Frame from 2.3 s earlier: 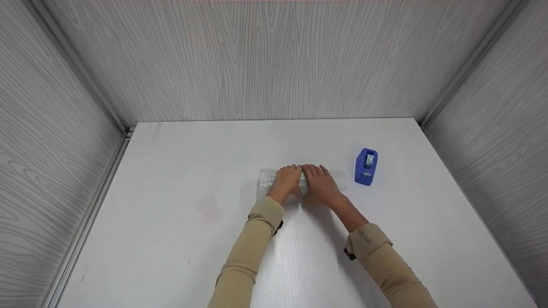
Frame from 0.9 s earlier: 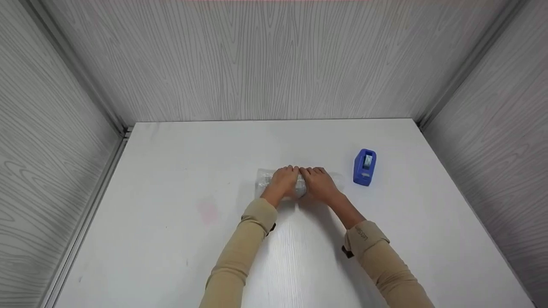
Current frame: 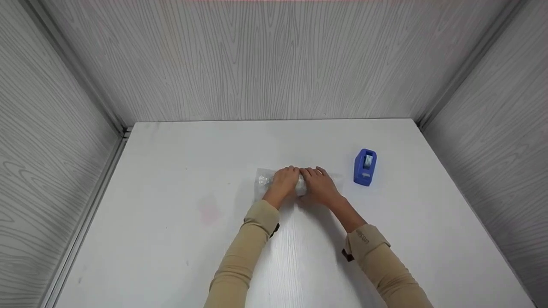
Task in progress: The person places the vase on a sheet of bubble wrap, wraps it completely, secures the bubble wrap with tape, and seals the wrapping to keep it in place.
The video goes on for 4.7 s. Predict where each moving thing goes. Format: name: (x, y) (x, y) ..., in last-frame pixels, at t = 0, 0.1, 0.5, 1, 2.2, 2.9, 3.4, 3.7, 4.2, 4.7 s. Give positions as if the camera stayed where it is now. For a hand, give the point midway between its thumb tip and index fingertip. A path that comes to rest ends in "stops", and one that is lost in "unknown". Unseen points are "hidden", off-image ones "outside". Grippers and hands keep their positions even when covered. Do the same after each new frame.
right hand: (295, 180) (296, 180) (295, 179) (294, 178) (298, 173) (311, 171) (315, 170) (315, 172) (315, 172) (320, 171)

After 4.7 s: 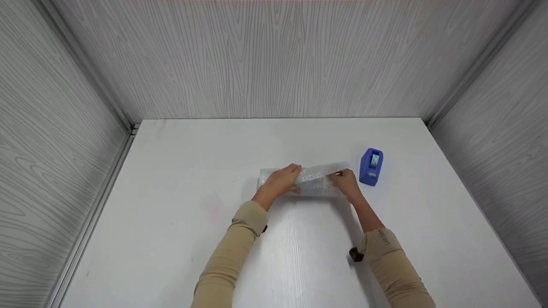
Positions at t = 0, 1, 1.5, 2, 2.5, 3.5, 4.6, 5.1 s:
right hand: (325, 170) (300, 174) stops

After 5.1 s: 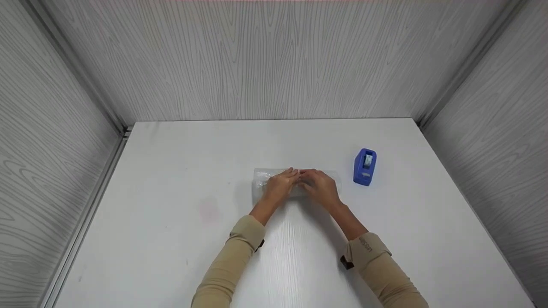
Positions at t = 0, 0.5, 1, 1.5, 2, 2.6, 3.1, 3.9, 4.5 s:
right hand: (296, 176) (294, 180) (293, 177) (294, 175) (357, 156) (368, 170) (366, 166) stops

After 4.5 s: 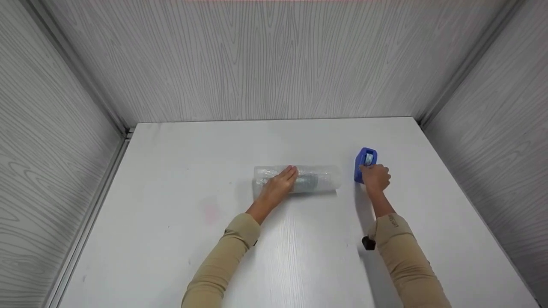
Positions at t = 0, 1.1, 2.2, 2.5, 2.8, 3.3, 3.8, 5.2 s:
right hand: (363, 164) (365, 163) (370, 169) (371, 172) (365, 173) (362, 172) (364, 173) (366, 186)

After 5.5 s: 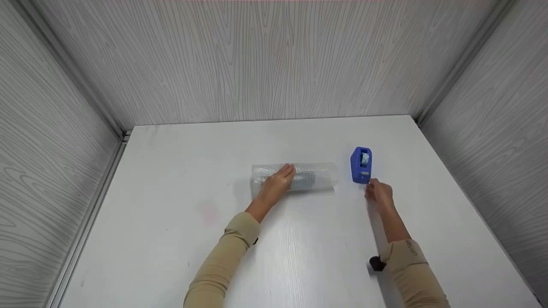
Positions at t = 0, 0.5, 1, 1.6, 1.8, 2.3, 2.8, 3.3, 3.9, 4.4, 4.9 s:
strip of clear tape: hidden hidden hidden (366, 177) (365, 177) (355, 184) (324, 173) (300, 171) stops
right hand: (367, 178) (362, 174) (362, 174) (359, 179) (359, 179) (350, 180) (322, 163) (301, 157) (300, 168) (303, 162) (303, 163)

